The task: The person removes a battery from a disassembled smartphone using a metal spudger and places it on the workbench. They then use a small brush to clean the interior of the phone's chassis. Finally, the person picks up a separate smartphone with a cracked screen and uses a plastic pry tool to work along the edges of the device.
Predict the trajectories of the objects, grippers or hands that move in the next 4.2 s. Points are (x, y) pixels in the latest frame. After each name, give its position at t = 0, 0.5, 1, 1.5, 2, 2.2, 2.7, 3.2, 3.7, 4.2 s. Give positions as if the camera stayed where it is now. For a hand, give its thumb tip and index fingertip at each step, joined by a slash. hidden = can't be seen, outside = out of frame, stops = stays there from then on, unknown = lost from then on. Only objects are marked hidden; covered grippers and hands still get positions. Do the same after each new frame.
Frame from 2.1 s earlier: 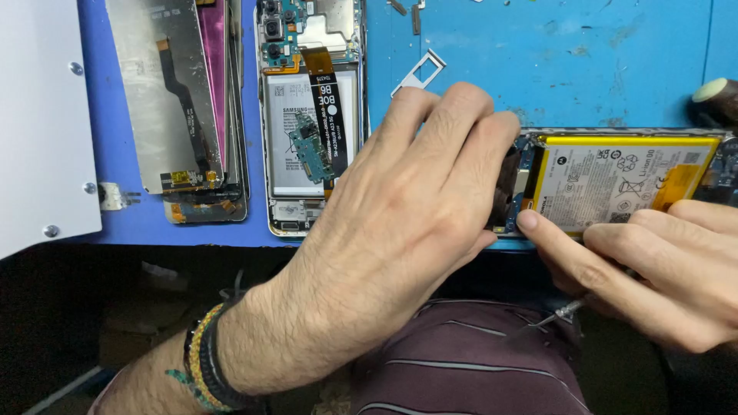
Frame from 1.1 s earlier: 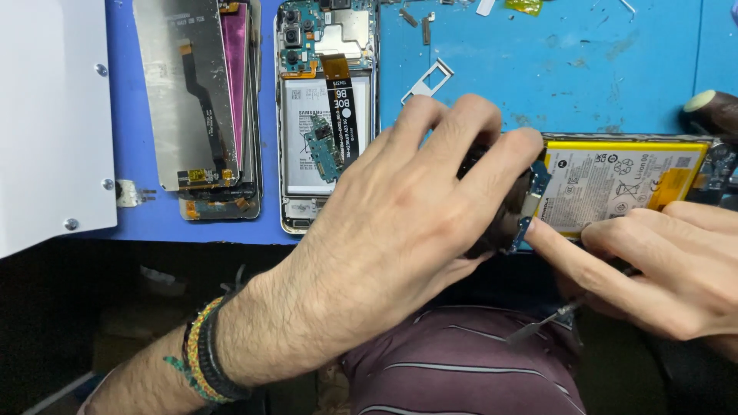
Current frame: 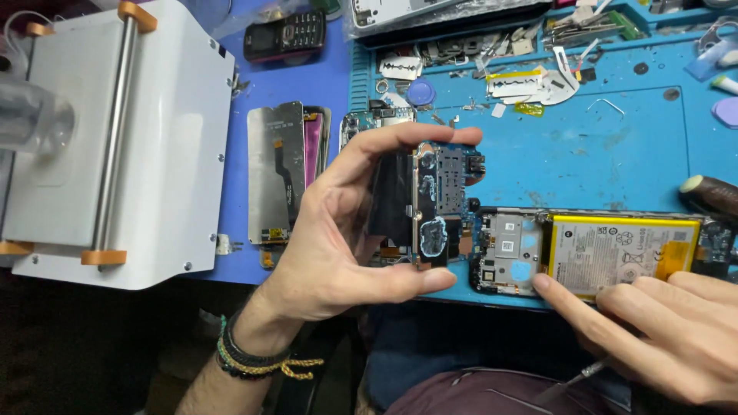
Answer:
phone motherboard with black film: (441, 202) (434, 158) outside outside outside outside outside hidden hidden hidden
black Motorola phone chassis: (600, 258) (594, 254) (588, 252) (588, 252) (583, 250) (585, 253) (579, 257) (556, 287) (556, 287) (559, 300)
yellow-edged phone battery: (620, 256) (620, 256) (620, 256) (620, 256) (620, 256) (620, 256) (620, 256) (620, 256) (620, 256) (594, 299)
metal spudger: (582, 376) (579, 372) hidden hidden hidden hidden hidden (619, 388) outside (702, 383)
left hand: (439, 291)/(439, 133) (449, 237)/(436, 96) outside outside outside outside outside (364, 319)/(330, 309) (529, 345)/(516, 245) (511, 330)/(498, 227)
right hand: (590, 327)/(542, 280) (589, 315)/(537, 271) (571, 306)/(533, 272) (562, 302)/(534, 270) (563, 300)/(528, 271) (565, 301)/(530, 273) (560, 310)/(525, 280) (620, 330)/(597, 274) (684, 325)/(712, 221) (650, 353)/(667, 247)

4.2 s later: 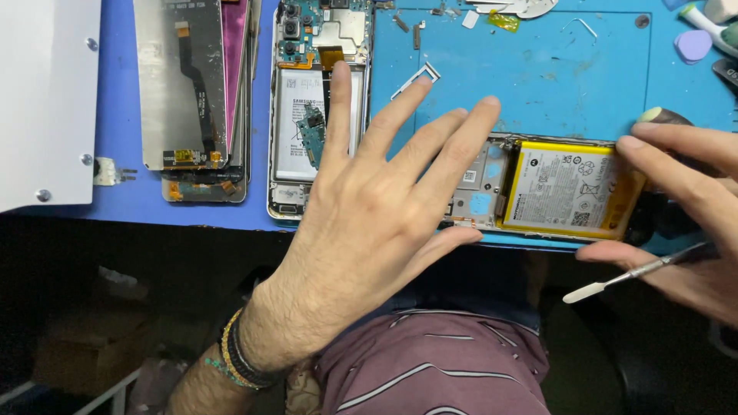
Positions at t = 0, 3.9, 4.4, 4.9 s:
black Motorola phone chassis: (542, 190) (551, 145) (550, 121) (568, 193)
yellow-edged phone battery: (571, 191) (600, 194) (601, 181) (609, 214)
metal spudger: (640, 271) hidden hidden (679, 340)
left hand: (476, 236)/(481, 109) (522, 214)/(523, 126) (523, 192)/(525, 97) (537, 241)/(497, 88)

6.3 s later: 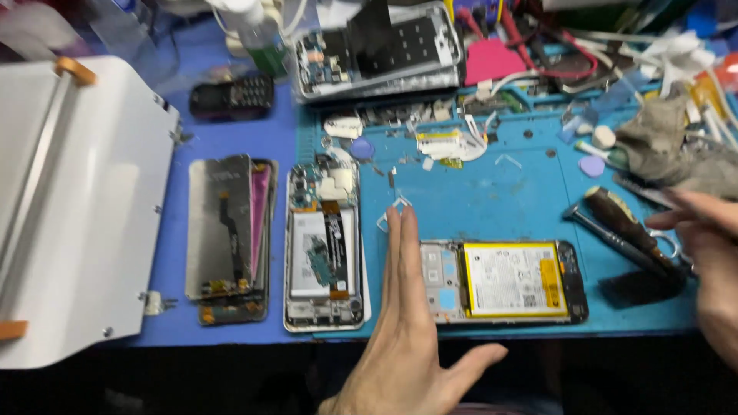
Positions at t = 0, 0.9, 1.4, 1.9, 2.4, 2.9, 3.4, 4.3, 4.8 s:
black Motorola phone chassis: (496, 282) (458, 296) (457, 292) (459, 295) (459, 297) (460, 300) (453, 296) (444, 299) (445, 297)
metal spudger: (657, 196) (609, 345) hidden hidden hidden hidden hidden hidden (601, 344)
left hand: (497, 348)/(412, 224) (502, 316)/(439, 267) (478, 322)/(421, 276) (476, 320)/(426, 279) (477, 319)/(434, 282) (483, 313)/(447, 282) (470, 310)/(440, 282) (465, 298)/(445, 278) (461, 297)/(448, 280)
right hand: (705, 228)/(681, 195) (607, 343)/(593, 332) (588, 338)/(576, 354) (602, 339)/(571, 339) (609, 347)/(594, 341) (649, 382)/(636, 396) (601, 345)/(590, 328) (579, 344)/(572, 324) (577, 338)/(576, 326)

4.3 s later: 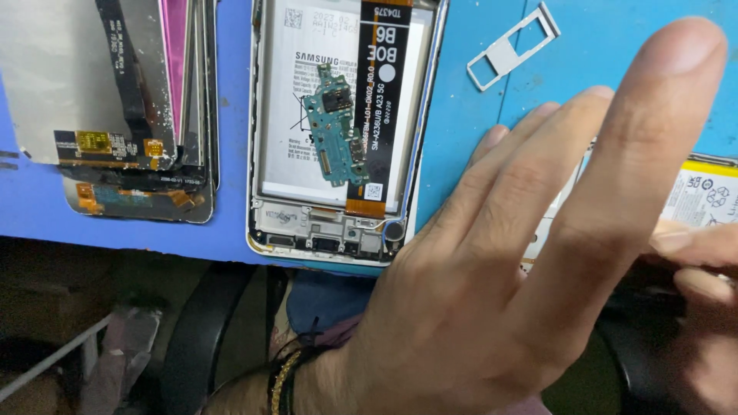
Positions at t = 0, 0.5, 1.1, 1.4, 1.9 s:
black Motorola phone chassis: (565, 202) (571, 202) (627, 217) (636, 214) (662, 220)
metal spudger: hidden (704, 282) (642, 263) (640, 264) (709, 245)
left hand: (627, 219)/(636, 178) (633, 220)/(643, 186) (595, 238)/(587, 199) (591, 261)/(594, 200) (607, 247)/(633, 200)
right hand: (670, 274)/(677, 249) (667, 263)/(674, 249) (639, 271)/(642, 255) (653, 284)/(637, 243) outside/(705, 238)

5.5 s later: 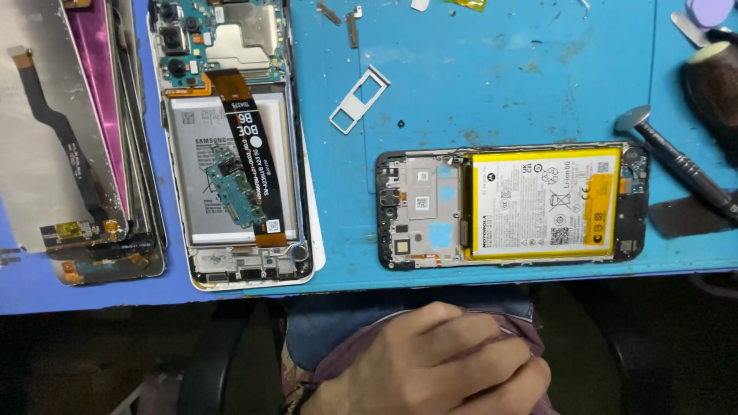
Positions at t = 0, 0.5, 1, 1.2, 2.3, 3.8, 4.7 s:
black Motorola phone chassis: (512, 206) (512, 206) (494, 186) (487, 189) (493, 192) (484, 201) (496, 208)
metal spudger: hidden hidden (648, 249) (675, 259) (644, 271) (564, 266) (545, 265)
left hand: (525, 369)/(543, 366) (510, 256)/(498, 155) (533, 280)/(499, 143) (520, 249)/(472, 123) (505, 249)/(479, 136) (501, 263)/(468, 137) (473, 253)/(475, 141)

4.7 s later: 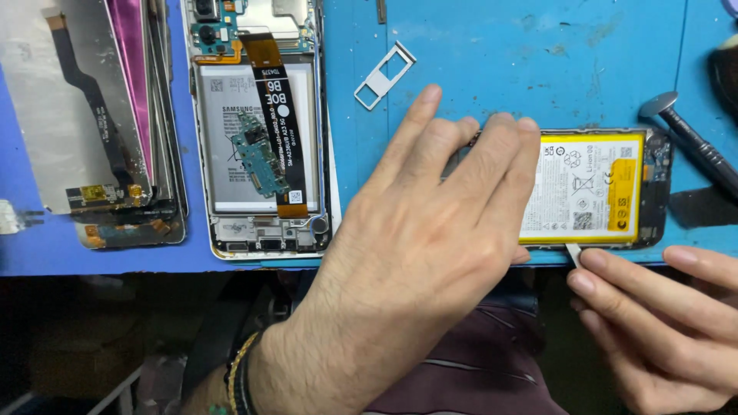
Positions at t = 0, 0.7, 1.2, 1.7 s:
black Motorola phone chassis: (548, 190) (556, 238) (555, 207) (555, 202)
yellow-edged phone battery: (573, 188) (603, 180) (613, 111) (636, 114)
metal spudger: (578, 261) (622, 233) (698, 153) outside
left hand: (513, 241)/(527, 123) (519, 257)/(538, 141) (523, 261)/(573, 56) (515, 263)/(624, 80)
right hand: (582, 308)/(588, 339) (631, 300)/(608, 273) outside/(727, 84) (676, 125)/(693, 55)

